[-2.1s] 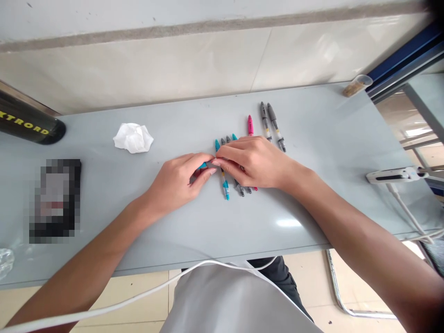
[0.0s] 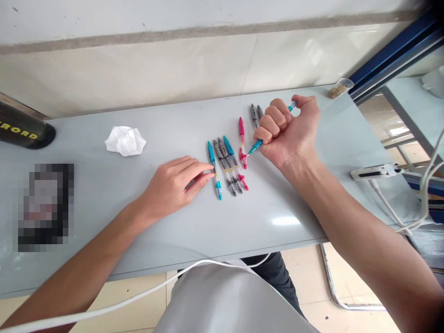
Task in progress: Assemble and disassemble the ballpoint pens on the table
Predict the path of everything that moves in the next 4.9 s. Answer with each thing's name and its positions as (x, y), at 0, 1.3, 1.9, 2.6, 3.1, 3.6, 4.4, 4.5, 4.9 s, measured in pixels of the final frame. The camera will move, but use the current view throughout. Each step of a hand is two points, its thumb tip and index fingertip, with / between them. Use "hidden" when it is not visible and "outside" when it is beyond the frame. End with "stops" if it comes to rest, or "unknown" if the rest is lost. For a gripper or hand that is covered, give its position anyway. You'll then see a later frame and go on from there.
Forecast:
teal ballpoint pen: (272, 130) (224, 133) (203, 141) (205, 147) (216, 131) (262, 102) (270, 129) stops
teal ballpoint pen: (214, 170) (214, 170) (214, 170) (214, 170) (214, 170) (214, 170) (197, 165) stops
left hand: (210, 176)/(215, 174) (198, 150)/(199, 157) (186, 137)/(183, 140) (195, 150)/(192, 145) (202, 157)/(193, 130) (216, 179)/(225, 161) (202, 168)/(205, 166) (198, 168)/(203, 166) (196, 167)/(202, 156)
right hand: (300, 67)/(292, 117) (260, 82)/(243, 112) (206, 153)/(209, 148) (209, 154)/(213, 155) (222, 134)/(211, 129) (256, 108)/(247, 104) (260, 125)/(262, 118) stops

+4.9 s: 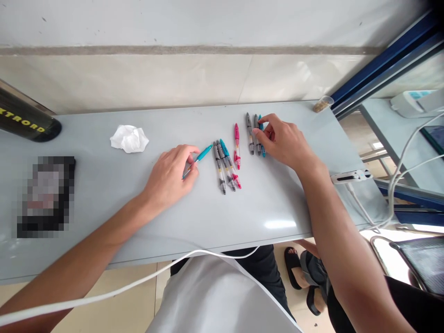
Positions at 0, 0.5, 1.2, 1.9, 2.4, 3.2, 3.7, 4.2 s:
teal ballpoint pen: (262, 135) (261, 136) (261, 135) (256, 121) stops
teal ballpoint pen: (194, 163) (187, 147) (191, 155) (186, 152) (206, 146) (220, 138) (214, 137) (215, 141)
left hand: (194, 166)/(200, 157) (194, 149)/(196, 137) (201, 155)/(199, 150) (195, 150)/(197, 147) (185, 135)/(188, 141) (197, 144)/(194, 155) (201, 150)/(199, 160) (202, 151)/(198, 161)
right hand: (253, 130)/(255, 126) (254, 132)/(257, 127) (252, 130)/(257, 126) (198, 156)/(201, 154) (212, 154)/(214, 156) (229, 113)/(225, 139) (249, 104)/(212, 133) (238, 115)/(216, 133)

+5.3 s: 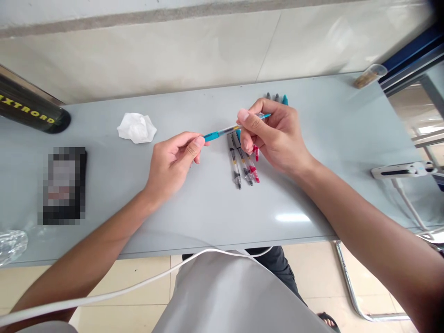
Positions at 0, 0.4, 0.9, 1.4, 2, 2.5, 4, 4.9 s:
teal ballpoint pen: (232, 129) (229, 129) (231, 129) (232, 132) (233, 165) (236, 170) (229, 160) (225, 162)
left hand: (208, 134)/(206, 154) (203, 128)/(201, 161) (216, 138)/(208, 163) (223, 160)/(214, 164) (221, 174)/(221, 177) (228, 177)/(226, 163) (222, 174)/(229, 161) (220, 169)/(226, 162)
right hand: (252, 106)/(249, 130) (237, 117)/(244, 125) (238, 109)/(250, 126) (237, 111)/(247, 126) (218, 146)/(232, 152) (220, 143)/(235, 155) (225, 132)/(241, 147) (225, 140)/(240, 154)

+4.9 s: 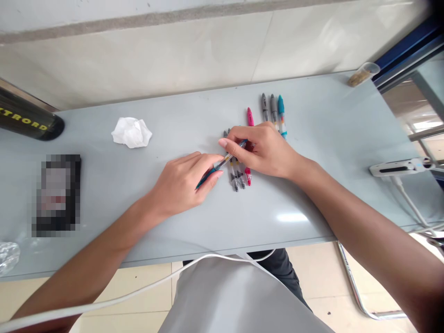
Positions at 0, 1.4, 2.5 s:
teal ballpoint pen: (222, 164) (216, 157) (214, 154)
left hand: (217, 171)/(223, 164) (209, 159)/(211, 165) (209, 157)/(208, 159)
right hand: (220, 142)/(237, 155) (218, 156)/(228, 161) (220, 155)/(220, 156)

